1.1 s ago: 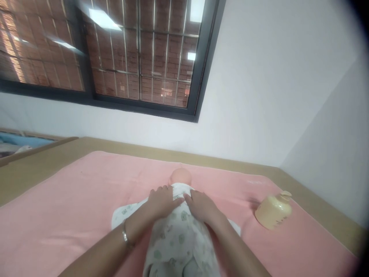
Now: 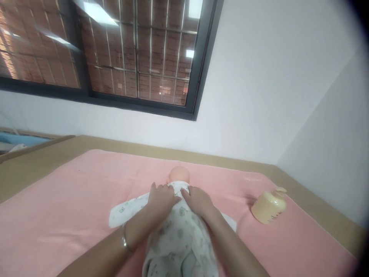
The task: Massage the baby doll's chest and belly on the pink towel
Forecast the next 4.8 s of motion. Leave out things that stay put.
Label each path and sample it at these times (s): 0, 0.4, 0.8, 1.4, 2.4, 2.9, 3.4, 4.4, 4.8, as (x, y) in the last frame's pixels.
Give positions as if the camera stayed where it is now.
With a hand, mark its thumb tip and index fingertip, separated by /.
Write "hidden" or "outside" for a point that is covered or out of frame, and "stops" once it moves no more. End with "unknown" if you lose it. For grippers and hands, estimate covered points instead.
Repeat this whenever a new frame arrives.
left hand: (179, 196)/(171, 194) (181, 198)/(178, 195) (180, 195)/(172, 197) (178, 195)/(171, 195) (178, 195)/(174, 197) (179, 190)/(173, 198) (178, 189)/(173, 195) (180, 186)/(174, 189) (181, 186)/(175, 187)
right hand: (184, 188)/(188, 195) (184, 196)/(187, 200) (184, 189)/(187, 196) (185, 189)/(187, 196) (182, 196)/(185, 201) (183, 190)/(186, 201) (183, 189)/(187, 201) (182, 187)/(187, 191) (183, 186)/(187, 190)

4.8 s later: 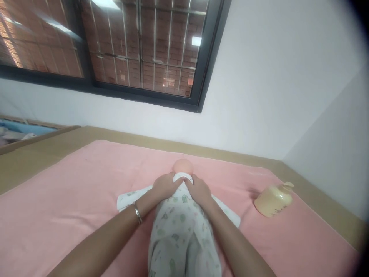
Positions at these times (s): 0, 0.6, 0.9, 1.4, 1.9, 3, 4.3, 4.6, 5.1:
left hand: (184, 176)/(178, 177) (183, 176)/(177, 178) (183, 177)/(177, 179) (185, 177)/(177, 180) (185, 177)/(177, 180) (184, 176)/(177, 179) (179, 180)/(177, 184) (172, 190)/(175, 188) (177, 184)/(175, 186)
right hand: (186, 177)/(189, 181) (186, 177)/(189, 179) (186, 177)/(189, 178) (187, 177)/(188, 179) (188, 176)/(189, 182) (188, 176)/(190, 181) (184, 182)/(187, 190) (184, 180)/(188, 186) (181, 186)/(184, 190)

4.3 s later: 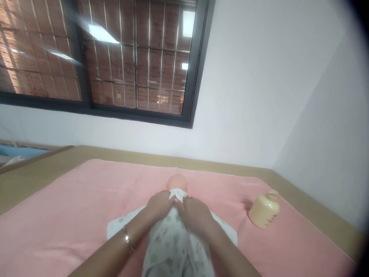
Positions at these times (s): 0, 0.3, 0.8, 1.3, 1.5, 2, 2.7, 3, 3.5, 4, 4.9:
left hand: (174, 197)/(172, 201) (167, 208)/(171, 206) (172, 200)/(171, 203) (174, 200)/(171, 204) (171, 206)/(171, 208) (174, 199)/(170, 205) (175, 206)/(173, 205) (174, 204)/(170, 204) (181, 196)/(173, 201) stops
right hand: (178, 198)/(182, 207) (179, 196)/(183, 202) (175, 202)/(179, 206) (174, 205)/(179, 208) (179, 196)/(183, 201) (178, 197)/(181, 202) (181, 194)/(184, 205) (176, 202)/(180, 208) (181, 194)/(185, 198) stops

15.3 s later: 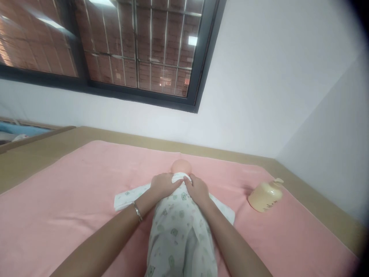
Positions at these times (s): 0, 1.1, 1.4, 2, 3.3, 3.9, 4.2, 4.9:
left hand: (182, 178)/(176, 181) (182, 179)/(175, 183) (182, 179)/(176, 182) (181, 178)/(175, 182) (185, 189)/(178, 187) (182, 189)/(178, 189) (185, 192)/(177, 188) (183, 188)/(174, 191)
right hand: (186, 177)/(188, 182) (186, 177)/(188, 182) (186, 177)/(189, 182) (185, 179)/(189, 183) (184, 183)/(187, 192) stops

